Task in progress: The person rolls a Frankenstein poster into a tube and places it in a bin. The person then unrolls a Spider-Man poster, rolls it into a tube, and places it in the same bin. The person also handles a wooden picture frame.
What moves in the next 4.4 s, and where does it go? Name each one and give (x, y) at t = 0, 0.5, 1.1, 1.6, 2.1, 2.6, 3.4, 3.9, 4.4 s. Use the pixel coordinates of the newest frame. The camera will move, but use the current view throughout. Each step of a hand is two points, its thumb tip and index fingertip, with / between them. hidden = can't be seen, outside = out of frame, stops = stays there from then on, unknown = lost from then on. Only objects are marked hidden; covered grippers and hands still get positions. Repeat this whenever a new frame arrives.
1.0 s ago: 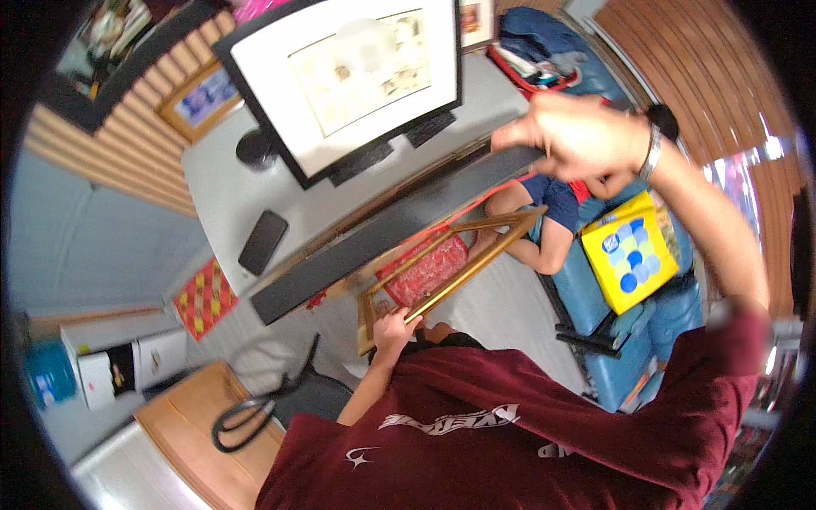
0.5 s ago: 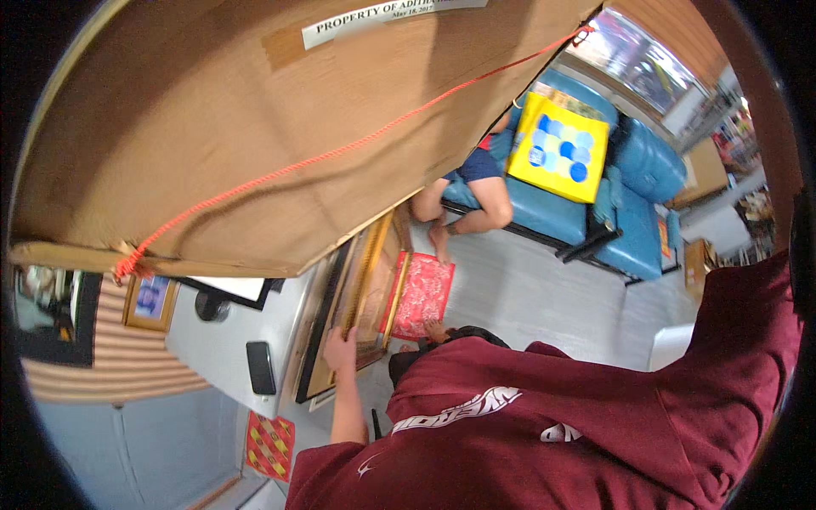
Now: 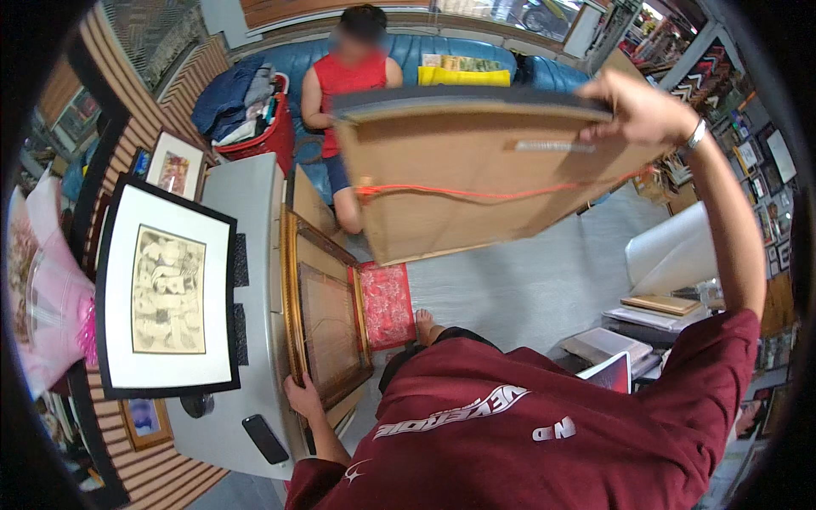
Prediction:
black-framed picture with brown backing and orange cord: (478, 172) (549, 233) (554, 226) (549, 185) (542, 168) (536, 168) (516, 198) (516, 198) hidden
empty gold wooden picture frame: (328, 312) (321, 311) (321, 311) (321, 311) (321, 311) (321, 311) (319, 313) (359, 308) (394, 321)
left hand: (304, 374)/(290, 377) (379, 348)/(368, 342) (413, 289)/(403, 291) (423, 285)/(413, 292) (428, 294)/(421, 302) (430, 308)/(421, 317) (317, 346)/(291, 349) (361, 329)/(342, 339) (421, 324)/(408, 327)
right hand: (585, 141)/(577, 110) (575, 247)/(577, 241) (556, 259)/(560, 264) (543, 220)/(542, 227) (540, 196)/(545, 205) (534, 184)/(543, 197) (453, 273)/(450, 271) (338, 279)/(333, 277) (330, 315)/(309, 317)

